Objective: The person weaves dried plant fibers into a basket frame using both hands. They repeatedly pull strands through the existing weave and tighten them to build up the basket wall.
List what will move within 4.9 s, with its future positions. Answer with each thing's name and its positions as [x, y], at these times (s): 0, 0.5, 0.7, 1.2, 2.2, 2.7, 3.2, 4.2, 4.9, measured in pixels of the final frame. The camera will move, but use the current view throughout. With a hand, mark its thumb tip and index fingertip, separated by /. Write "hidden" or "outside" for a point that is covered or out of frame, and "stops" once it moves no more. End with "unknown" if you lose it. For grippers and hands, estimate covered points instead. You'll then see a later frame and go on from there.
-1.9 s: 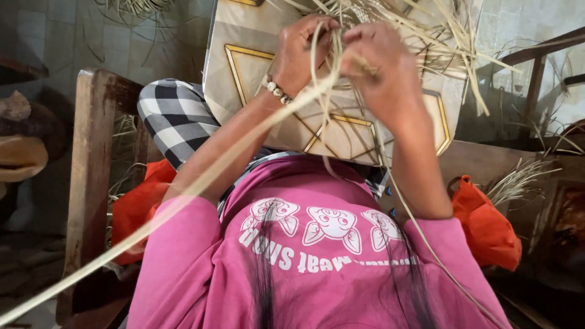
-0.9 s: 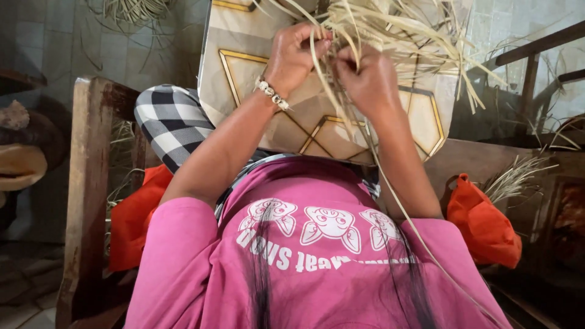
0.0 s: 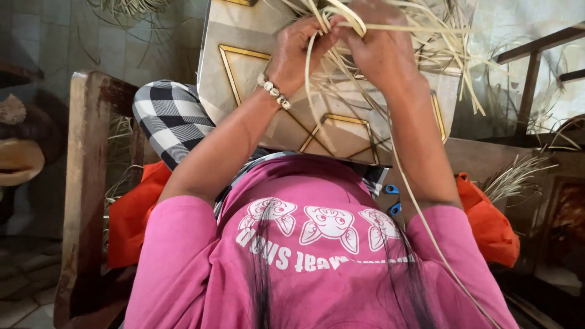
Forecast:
partly woven straw basket with loose strands: [346, 27] [344, 37] [345, 31] [352, 32] [346, 27] [346, 22] [348, 13] [366, 18] [370, 11]
left hand: [336, 34]/[339, 30] [336, 42]/[329, 50] [338, 43]/[339, 41] [339, 35]/[331, 45] [334, 44]/[330, 51] [329, 24]/[332, 29] [324, 22]/[320, 34] [338, 33]/[342, 30] [337, 33]/[342, 35]
right hand: [335, 25]/[337, 23] [352, 11]/[355, 33] [355, 49]/[350, 60] [365, 35]/[364, 44] [349, 30]/[348, 32] [497, 31]/[383, 64] [374, 32]/[360, 34] [355, 59]/[350, 52] [363, 36]/[355, 31]

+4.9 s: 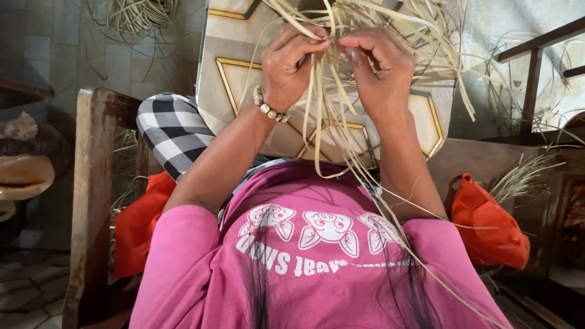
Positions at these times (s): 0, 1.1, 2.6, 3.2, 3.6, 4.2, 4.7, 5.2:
partly woven straw basket with loose strands: [355, 20] [352, 36] [365, 29] [367, 28] [368, 26] [374, 20] [369, 2] [365, 3]
left hand: [325, 43]/[329, 44] [324, 37]/[316, 26] [321, 48]/[325, 57] [329, 56]/[331, 59] [334, 53]/[332, 61] [336, 50]/[329, 65] [330, 54]/[328, 64] [319, 57]/[320, 68]
right hand: [349, 44]/[340, 40] [286, 108]/[285, 112] [353, 68]/[346, 78] [345, 53]/[339, 63] [346, 51]/[345, 66] [351, 53]/[352, 52] [348, 41]/[349, 46] [338, 56]/[339, 67]

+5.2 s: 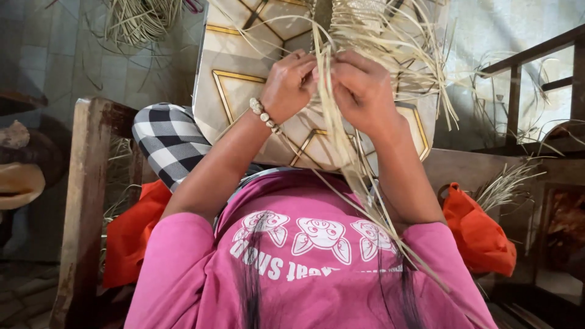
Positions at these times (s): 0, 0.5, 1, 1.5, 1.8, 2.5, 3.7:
left hand: [311, 71]/[313, 82] [325, 68]/[317, 82] [320, 70]/[315, 78] [321, 71]/[314, 83] [316, 66]/[322, 69] [322, 65]/[321, 72] [328, 76]/[328, 78]
right hand: [328, 71]/[329, 81] [330, 64]/[326, 64] [327, 64]/[324, 65] [335, 69]/[326, 69] [332, 63]/[345, 77] [332, 60]/[336, 82] [332, 72]/[327, 75]

